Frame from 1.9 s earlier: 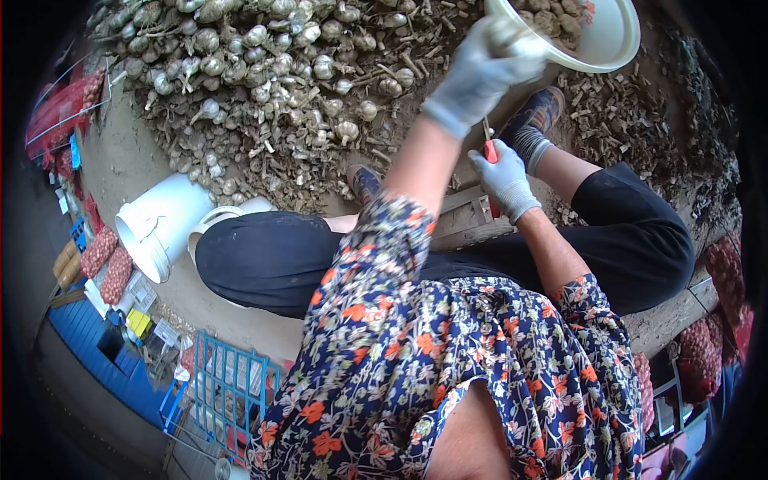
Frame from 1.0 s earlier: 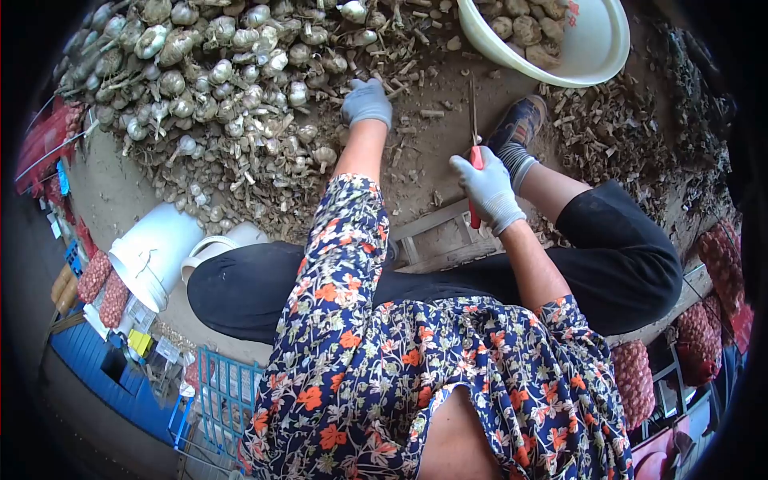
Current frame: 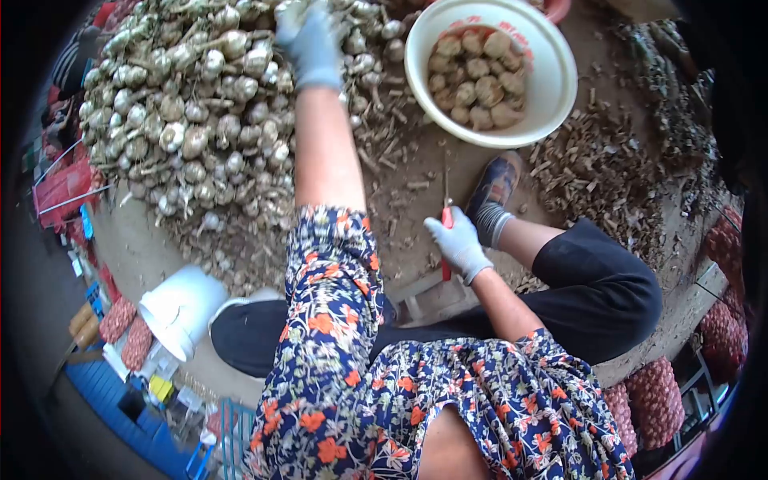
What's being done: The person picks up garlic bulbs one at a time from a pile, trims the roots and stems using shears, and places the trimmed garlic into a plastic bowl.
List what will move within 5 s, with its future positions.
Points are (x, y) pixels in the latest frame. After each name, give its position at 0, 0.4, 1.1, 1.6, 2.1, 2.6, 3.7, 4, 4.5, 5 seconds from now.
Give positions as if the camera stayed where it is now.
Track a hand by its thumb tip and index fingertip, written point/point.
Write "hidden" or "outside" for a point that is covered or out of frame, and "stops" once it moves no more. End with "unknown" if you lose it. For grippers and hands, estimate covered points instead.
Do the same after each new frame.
red-handled shears: (446, 204) (444, 206) (440, 209) (434, 204) (421, 215) (419, 225) (419, 238) (417, 246) (433, 227) (441, 221)
garlic bulb: hidden hidden hidden (377, 162) (375, 187) (372, 200) (373, 211) (367, 222) (348, 198) (362, 152)
left hand: (318, 0)/outside (369, 122)/(347, 124) (346, 181)/(329, 174) (390, 175)/(377, 153) (382, 203)/(374, 178) (380, 214)/(370, 188) (384, 221)/(379, 207) (383, 238)/(380, 221) (349, 204)/(361, 183) (368, 161)/(363, 147)
right hand: (426, 222)/(441, 221) (425, 226)/(444, 224) (427, 228)/(445, 219) (435, 229)/(451, 213) (432, 244)/(441, 221) (427, 253)/(437, 235) (427, 260)/(437, 245) (427, 270)/(435, 254) (428, 255)/(436, 241) (420, 242)/(428, 239)

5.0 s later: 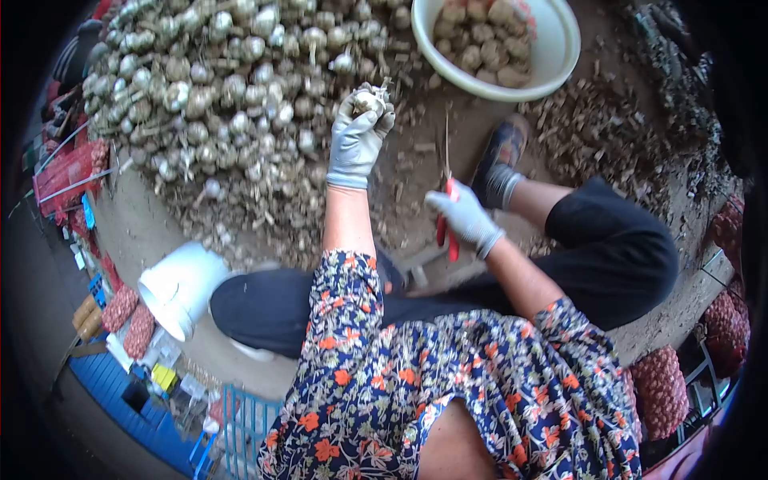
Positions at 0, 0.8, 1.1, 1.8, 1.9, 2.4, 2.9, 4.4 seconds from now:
red-handled shears: (449, 179) (452, 176) (450, 175) (449, 173) (450, 169) (432, 153) (424, 187) (439, 191)
garlic bulb: hidden hidden hidden hidden (365, 63) (370, 117) (358, 165) (413, 106)
left hand: (374, 112)/(368, 99) (377, 74)/(367, 71) (380, 101)/(373, 98) (370, 43)/(364, 39) (368, 52)/(367, 43) (384, 137)/(374, 96) (380, 188)/(371, 159) (440, 124)/(425, 86)
right hand: (427, 199)/(435, 199) (436, 194)/(446, 197) (433, 192)/(447, 195) (435, 191)/(450, 187) (436, 187)/(452, 181) (438, 188)/(451, 157) (432, 212)/(442, 191) (421, 208)/(427, 217)

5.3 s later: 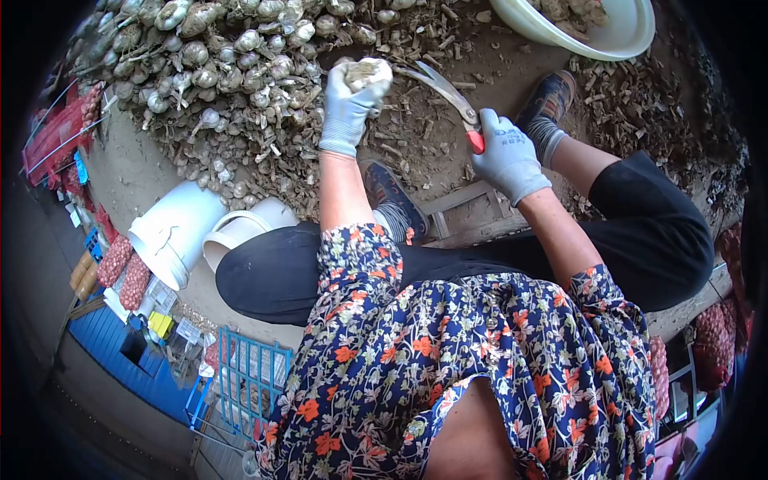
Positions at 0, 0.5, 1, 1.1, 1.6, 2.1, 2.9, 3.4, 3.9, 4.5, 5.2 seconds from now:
red-handled shears: (468, 115) (469, 142) (459, 142) (477, 140) (470, 145) (489, 125) (485, 134) (470, 138) (464, 135) (475, 144) (473, 162)
garlic bulb: (366, 76) (398, 110) (418, 112) (403, 110) (411, 110) (425, 102) (435, 66) hidden hidden hidden hidden
garlic bulb: hidden hidden hidden hidden hidden (347, 68) (347, 68) (351, 59) (413, 92) (403, 113) (408, 154)
left hand: (384, 79)/(362, 62) (420, 138)/(398, 90) (436, 129)/(401, 93) (421, 122)/(388, 96) (436, 131)/(406, 94) (445, 117)/(414, 83) (401, 48)/(431, 41) (368, 69)/(344, 56) (424, 103)/(404, 86) (414, 122)/(405, 87) (409, 165)/(422, 140)
right hand: (473, 142)/(485, 126) (476, 167)/(490, 145) (465, 167)/(477, 159) (479, 164)/(490, 160) (475, 175)/(489, 156) (482, 145)/(494, 146) (467, 152)/(474, 168) (462, 161)/(476, 152) (453, 159)/(468, 156) (475, 177)/(491, 155) (488, 187)/(490, 159)

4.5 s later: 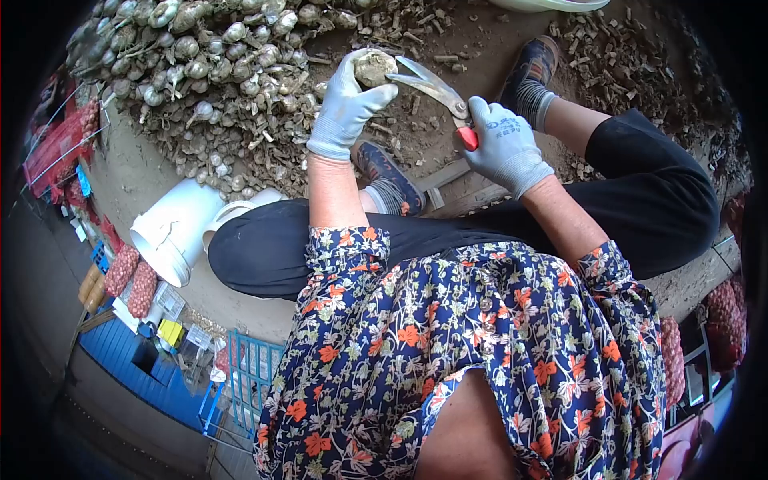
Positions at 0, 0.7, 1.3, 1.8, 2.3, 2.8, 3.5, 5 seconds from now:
red-handled shears: (457, 106) (458, 124) (456, 127) (450, 119) (475, 98) (463, 93) (474, 72) (473, 103)
garlic bulb: (373, 70) (380, 105) (381, 97) (400, 83) (466, 1) hidden hidden hidden
garlic bulb: hidden hidden hidden hidden hidden outside (404, 36) (397, 64)
left hand: (392, 86)/(381, 55) (388, 124)/(401, 103) (392, 111)/(393, 105) (412, 108)/(416, 87) (485, 39)/(473, 5) outside (417, 51)/(396, 21) (421, 84)/(412, 58)
right hand: (461, 138)/(475, 116) (476, 147)/(475, 119) (463, 152)/(476, 141) (458, 147)/(468, 126) (464, 120)/(479, 122) (453, 115)/(473, 113) (472, 99)/(484, 97) (489, 131)/(495, 110)

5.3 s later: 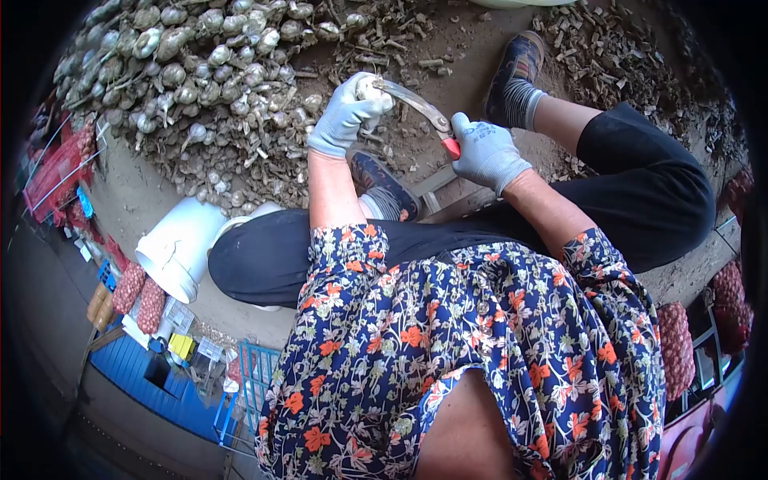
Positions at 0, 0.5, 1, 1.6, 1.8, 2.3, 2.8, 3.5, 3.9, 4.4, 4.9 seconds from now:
red-handled shears: (440, 122) (442, 125) (459, 106) (443, 119) (433, 122) (442, 108) (430, 103) (444, 113) (431, 125) (420, 114) (424, 115)
garlic bulb: (372, 91) (371, 105) (437, 32) hidden hidden hidden hidden hidden hidden hidden hidden
garlic bulb: (329, 117) (329, 117) (329, 117) hidden hidden hidden hidden hidden (334, 122) (357, 96) (365, 89)
left hand: (390, 101)/(387, 85) (384, 125)/(385, 108) (467, 45)/(453, 27) (354, 96)/(342, 91) (360, 90)/(346, 88) (369, 99)/(361, 73) (374, 105)/(316, 55) (339, 110)/(331, 99) (336, 117)/(317, 127) (372, 112)/(356, 82) (378, 99)/(355, 78)
right hand: (459, 153)/(462, 133) (458, 150)/(463, 126) (452, 129)/(467, 126) (444, 140)/(460, 133) (440, 145)/(454, 136) (442, 133)/(456, 125) (447, 128)/(452, 105) (446, 136)/(461, 130) (436, 150)/(453, 138) (435, 141)/(443, 116) (438, 141)/(444, 122)

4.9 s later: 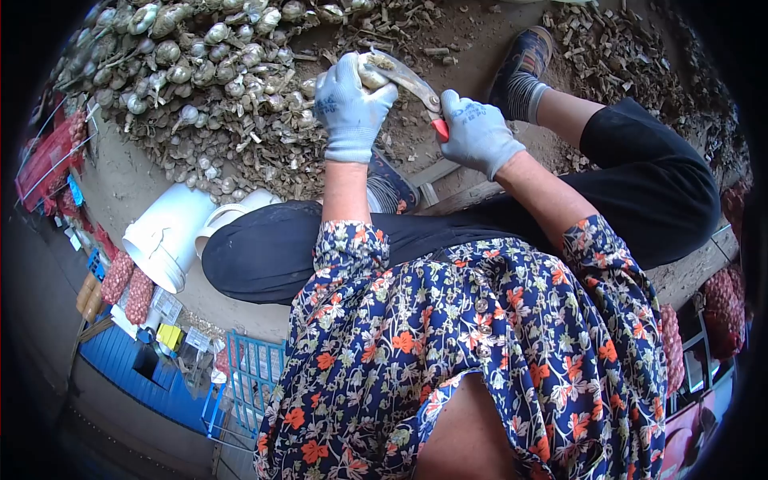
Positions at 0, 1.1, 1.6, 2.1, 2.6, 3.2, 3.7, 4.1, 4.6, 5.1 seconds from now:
red-handled shears: (432, 102) (460, 87) (454, 99) (446, 94) (439, 71) outside outside (425, 16) (439, 17) (425, 29)
garlic bulb: hidden hidden (337, 47) (329, 35) (351, 42) outside outside outside outside outside
left hand: (386, 82)/(363, 59) (356, 4)/outside (313, 73)/(314, 59) (347, 39)/(338, 31) (370, 64)/(352, 20) (259, 7)/outside outside outside outside outside
right hand: (445, 130)/(452, 110) (456, 112)/(474, 110) (455, 123)/(473, 116) (453, 117)/(463, 105) (453, 104)/(462, 72) (459, 9)/outside (444, 19)/outside (433, 34)/(449, 23) (444, 34)/(460, 21) (416, 44)/(432, 48)

